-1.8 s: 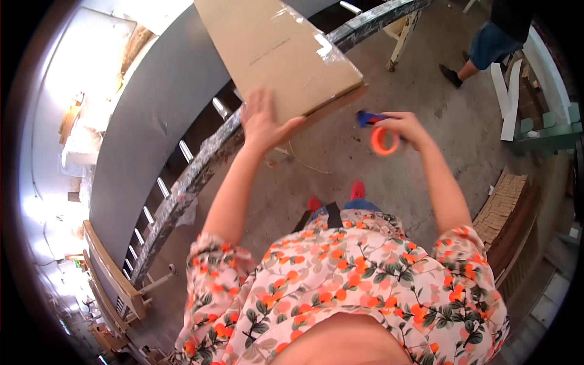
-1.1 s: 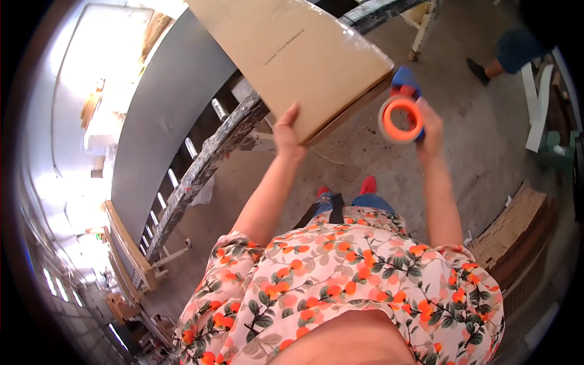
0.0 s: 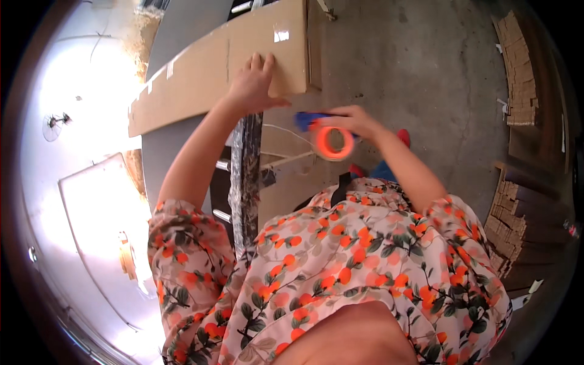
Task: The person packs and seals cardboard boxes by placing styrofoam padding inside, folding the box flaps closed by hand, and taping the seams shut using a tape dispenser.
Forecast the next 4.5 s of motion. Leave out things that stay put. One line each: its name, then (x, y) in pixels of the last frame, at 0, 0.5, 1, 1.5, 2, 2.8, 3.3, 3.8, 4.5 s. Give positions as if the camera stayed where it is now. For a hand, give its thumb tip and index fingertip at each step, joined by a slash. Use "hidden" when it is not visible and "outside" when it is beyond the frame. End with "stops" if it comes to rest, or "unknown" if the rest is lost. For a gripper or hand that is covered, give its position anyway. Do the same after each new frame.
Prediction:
blue and orange tape dispenser: (327, 135) (316, 149) (317, 143) (404, 56) (373, 75) (343, 159) (455, 151) (517, 131) hidden
long taped cardboard box: (219, 68) (220, 75) (208, 86) (195, 96) (215, 124) (236, 113) (223, 110) (231, 66) hidden
left hand: (285, 103)/(268, 53) (278, 104)/(274, 61) (294, 107)/(298, 95) (288, 17)/(271, 4) (302, 108)/(284, 90) (314, 134)/(302, 114) (315, 130)/(317, 112) (400, 94)/(396, 73) (508, 69)/(518, 56)
right hand: (325, 120)/(320, 118) (318, 147)/(318, 123) (313, 135)/(308, 123) (431, 39)/(406, 40) (380, 55)/(370, 62) (345, 172)/(333, 152) (460, 146)/(455, 136) (532, 139)/(521, 121) unknown

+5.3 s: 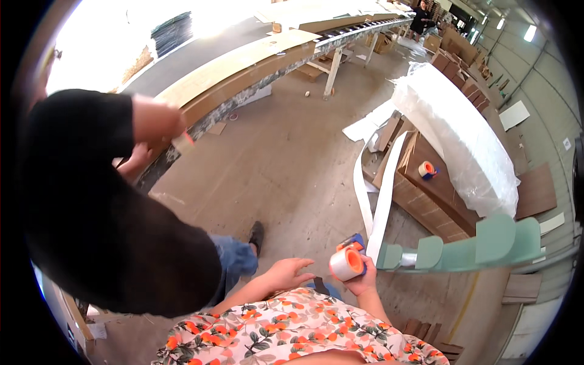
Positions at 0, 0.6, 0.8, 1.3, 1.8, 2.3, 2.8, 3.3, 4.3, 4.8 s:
blue and orange tape dispenser: (349, 258) (379, 170) (371, 149) (372, 112) (368, 69) (362, 41) (347, 33) (348, 37) (343, 27) (334, 39)
long cardboard box with lid flap: (328, 16) (328, 16) (328, 16) (328, 16) (294, 50) (273, 81) stops
long white styrofoam sheet: hidden (309, 31) (309, 31) (309, 31) (309, 31) (309, 31) (324, 33) (318, 34) (323, 16) (327, 20)
left hand: (313, 280)/(314, 264) (332, 168)/(327, 161) (332, 120)/(327, 119) (288, 38)/(284, 40) (265, 46)/(256, 49) (302, 33)/(298, 31) (323, 42)/(320, 37) (319, 43)/(319, 41) (319, 20)/(318, 18) (325, 25)/(325, 22)
right hand: (363, 256)/(347, 249) (390, 162)/(380, 160) (381, 140)/(372, 139) (380, 103)/(373, 103) (372, 64)/(367, 64) (365, 40)/(359, 41) (349, 35)/(346, 35) (348, 37)/(345, 38) (346, 30)/(337, 28) (336, 40)/(330, 40)

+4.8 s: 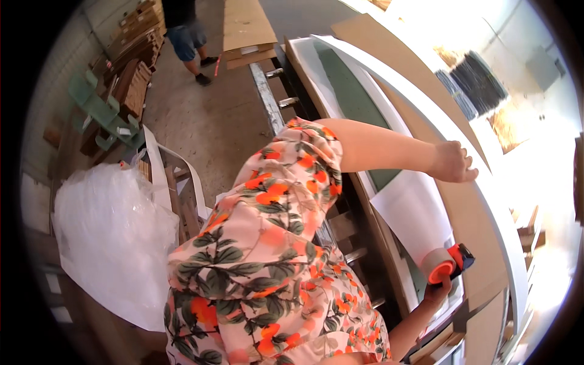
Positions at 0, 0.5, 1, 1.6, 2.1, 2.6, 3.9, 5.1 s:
blue and orange tape dispenser: (446, 264) (439, 342) (434, 324) (461, 300) stops
long white styrofoam sheet: (461, 146) (436, 217) (413, 194) (416, 207) (405, 173) (381, 102) stops
white paper sheet: (415, 212) (477, 191) stops
left hand: (457, 171)/(468, 168) (409, 195)/(422, 199) (377, 166)/(387, 169) (399, 176)/(405, 157) (394, 178)/(405, 155) (393, 174)/(401, 149) (416, 169)/(416, 138) (405, 153)/(410, 131)
right hand: (443, 276)/(448, 261) (430, 351)/(432, 345) (430, 326)/(437, 332) (436, 274)/(447, 269) (430, 280)/(446, 271) (429, 273)/(444, 267) (451, 258)/(463, 253) (461, 247)/(471, 245)

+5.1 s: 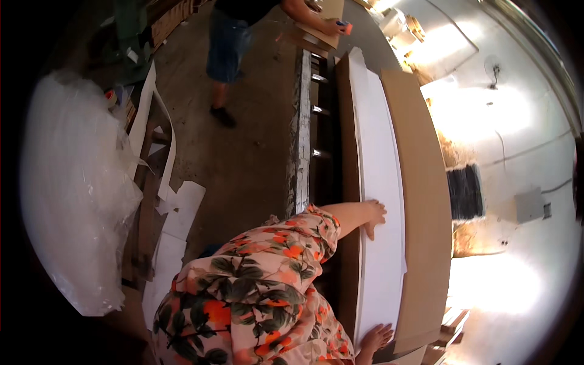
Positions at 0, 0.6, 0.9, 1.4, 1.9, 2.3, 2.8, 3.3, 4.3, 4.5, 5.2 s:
long cardboard box with lid flap: (383, 201) (383, 201) (383, 201) (383, 201) (383, 201) (383, 201) (383, 201) (383, 265) (386, 272) (392, 279) (417, 278)
long white styrofoam sheet: (381, 205) (381, 205) (385, 282) (380, 270) (370, 258) (362, 253) (357, 228) stops
left hand: (369, 239)/(381, 222) (354, 229)/(368, 213) (367, 271)/(382, 260) (359, 271)/(378, 260) (369, 271)/(386, 257) (368, 271)/(386, 257) (365, 262)/(380, 247) (367, 259)/(382, 244) (373, 264)/(378, 256) (380, 270)/(392, 261) (401, 303)/(414, 296)
right hand: (382, 324)/(391, 324) (365, 319)/(378, 319) (372, 310)/(383, 311) (379, 297)/(391, 299) (380, 291)/(393, 292) (377, 290)/(395, 290) (395, 303)/(399, 300) (411, 324)/(412, 322) (367, 325)/(369, 325) (370, 330)/(371, 331) (399, 316)/(401, 313)

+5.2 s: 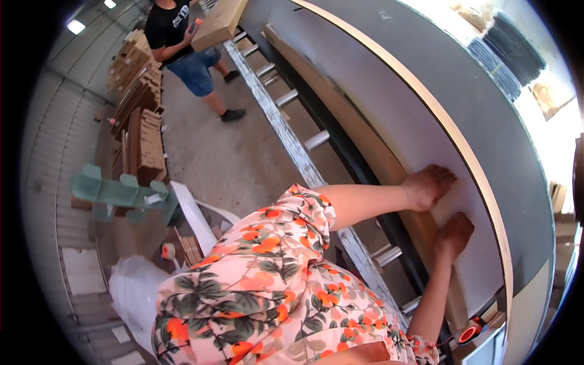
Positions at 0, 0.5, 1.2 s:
long cardboard box with lid flap: (420, 160) (451, 159) (409, 108)
left hand: (445, 201)/(455, 186) (445, 155)/(458, 126) (376, 74)/(382, 54)
right hand: (455, 217)/(458, 213) (492, 266)/(496, 260) (436, 160)/(445, 144)

